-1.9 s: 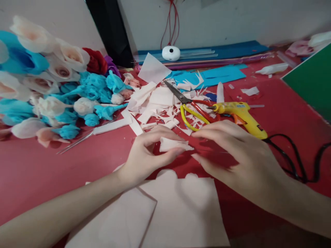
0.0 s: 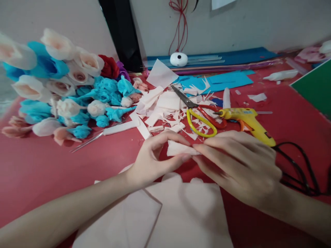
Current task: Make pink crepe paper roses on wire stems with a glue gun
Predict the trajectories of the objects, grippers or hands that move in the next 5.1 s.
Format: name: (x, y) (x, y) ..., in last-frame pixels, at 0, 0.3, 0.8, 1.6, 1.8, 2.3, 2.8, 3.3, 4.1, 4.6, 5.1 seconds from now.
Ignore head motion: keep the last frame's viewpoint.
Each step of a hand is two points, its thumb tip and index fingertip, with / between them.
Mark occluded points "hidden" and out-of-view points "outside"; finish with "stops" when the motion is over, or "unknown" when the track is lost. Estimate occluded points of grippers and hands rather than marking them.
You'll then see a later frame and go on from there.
pink crepe paper rosebud on wire: (181, 149) (180, 149) (180, 150) (180, 150) (180, 151) (180, 149) (180, 148) (179, 148) (182, 150) (183, 154) (187, 156)
left hand: (190, 157)/(190, 147) (190, 156)/(189, 147) (190, 156)/(189, 148) (190, 158)/(191, 148) (190, 157)/(190, 149) (189, 155)/(189, 147) (189, 155)/(191, 148) (187, 154)/(189, 147) (188, 156)/(189, 149) (190, 160)/(193, 156) (194, 162)/(200, 159)
right hand: (199, 152)/(201, 148) (199, 153)/(199, 148) (198, 154)/(199, 151) (196, 153)/(197, 152) (195, 154)/(195, 152) (196, 156)/(194, 148) (198, 155)/(197, 150) (202, 160)/(192, 150) (199, 160)/(190, 149) (193, 157)/(195, 157) (210, 137)/(210, 143)

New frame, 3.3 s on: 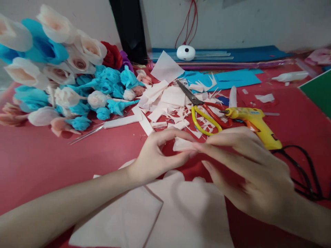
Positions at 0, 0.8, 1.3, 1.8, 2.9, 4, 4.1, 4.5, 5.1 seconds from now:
pink crepe paper rosebud on wire: (185, 145) (187, 148) (189, 152) (193, 154) stops
left hand: (193, 153)/(196, 145) (194, 155)/(196, 147) (195, 159)/(198, 154) (200, 161)/(207, 159) (200, 162)/(202, 156) (196, 159)/(200, 151) stops
right hand: (210, 159)/(200, 149) (207, 159)/(198, 148) (200, 156)/(202, 156) (220, 136)/(220, 142) (213, 145)/(212, 153) (227, 125)/(227, 124) (226, 125)/(228, 124) (228, 122)/(231, 129) (212, 137)/(202, 123)

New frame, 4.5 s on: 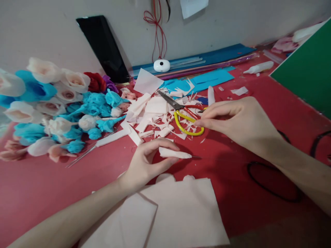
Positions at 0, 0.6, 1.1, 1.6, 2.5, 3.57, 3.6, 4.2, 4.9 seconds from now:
pink crepe paper rosebud on wire: (174, 153) (174, 154) (175, 154) (174, 155) (173, 149) (186, 148) (190, 151) (196, 168) (201, 165)
left hand: (176, 159)/(178, 151) (177, 159)/(179, 152) (177, 159)/(179, 153) (178, 159)/(179, 152) (178, 159)/(176, 139) (188, 156)/(196, 141) (189, 156)/(198, 142) (183, 155)/(200, 152) (164, 139)/(160, 152)
right hand: (196, 122)/(202, 127) (188, 137)/(178, 127) (191, 129)/(188, 139) (191, 134)/(193, 127) (183, 154)/(187, 164) (185, 152)/(177, 146) (186, 153)/(178, 146) (191, 151)/(177, 147) (193, 146)/(180, 146)

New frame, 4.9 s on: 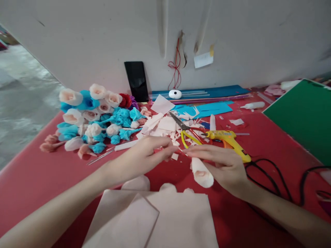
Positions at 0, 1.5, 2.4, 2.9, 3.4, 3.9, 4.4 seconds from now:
pink crepe paper rosebud on wire: (201, 173) (199, 158) (184, 204) (183, 205) (183, 212) (179, 199) (186, 162)
pink crepe paper petal: (168, 188) (168, 188) (167, 182) (167, 183) (165, 182) (169, 175) (179, 160)
left hand: (176, 152)/(172, 161) (168, 186)/(172, 191) (168, 179)/(171, 183) (168, 180)/(169, 183) (165, 177)/(165, 184) (165, 163)/(168, 172) (180, 153)/(186, 146)
right hand: (196, 160)/(188, 157) (194, 158)/(194, 155) (191, 193)/(192, 200) (190, 195)/(192, 202) (192, 198)/(194, 205) (188, 186)/(187, 191) (191, 166)/(188, 165)

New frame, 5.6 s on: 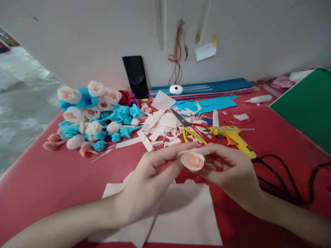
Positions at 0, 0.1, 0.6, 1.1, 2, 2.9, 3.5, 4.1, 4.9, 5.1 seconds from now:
pink crepe paper rosebud on wire: (193, 161) (194, 161) (193, 160) (187, 151) (190, 156) (192, 179) (190, 176) stops
pink crepe paper petal: (190, 155) (190, 154) (191, 154) (188, 152) (190, 160) (194, 178) stops
left hand: (186, 159)/(200, 147) (186, 160)/(202, 147) (197, 168)/(206, 163) (190, 160)/(197, 156) (179, 162)/(197, 135) (193, 188)/(200, 182) (193, 180)/(198, 180) (199, 185)/(198, 184) (196, 181)/(201, 179) (199, 181)/(199, 179)
right hand: (192, 166)/(195, 159) (192, 166)/(195, 159) (188, 168)/(196, 164) (190, 165)/(187, 159) (201, 168)/(199, 173) (202, 184)/(201, 181) (205, 184)/(204, 182) (207, 187)/(206, 183) (208, 184)/(207, 183) (205, 183)/(206, 182)

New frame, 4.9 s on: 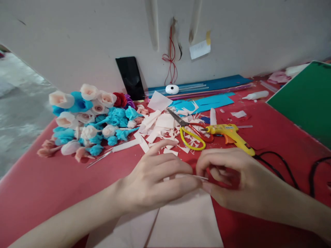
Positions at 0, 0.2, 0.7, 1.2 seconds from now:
pink crepe paper rosebud on wire: (186, 178) (186, 179) (188, 182) (195, 181)
pink crepe paper petal: (190, 178) (190, 179) (191, 182) (198, 182)
right hand: (205, 186)/(205, 185) (202, 185)/(203, 184) (202, 187)/(203, 184) (211, 160)/(210, 159)

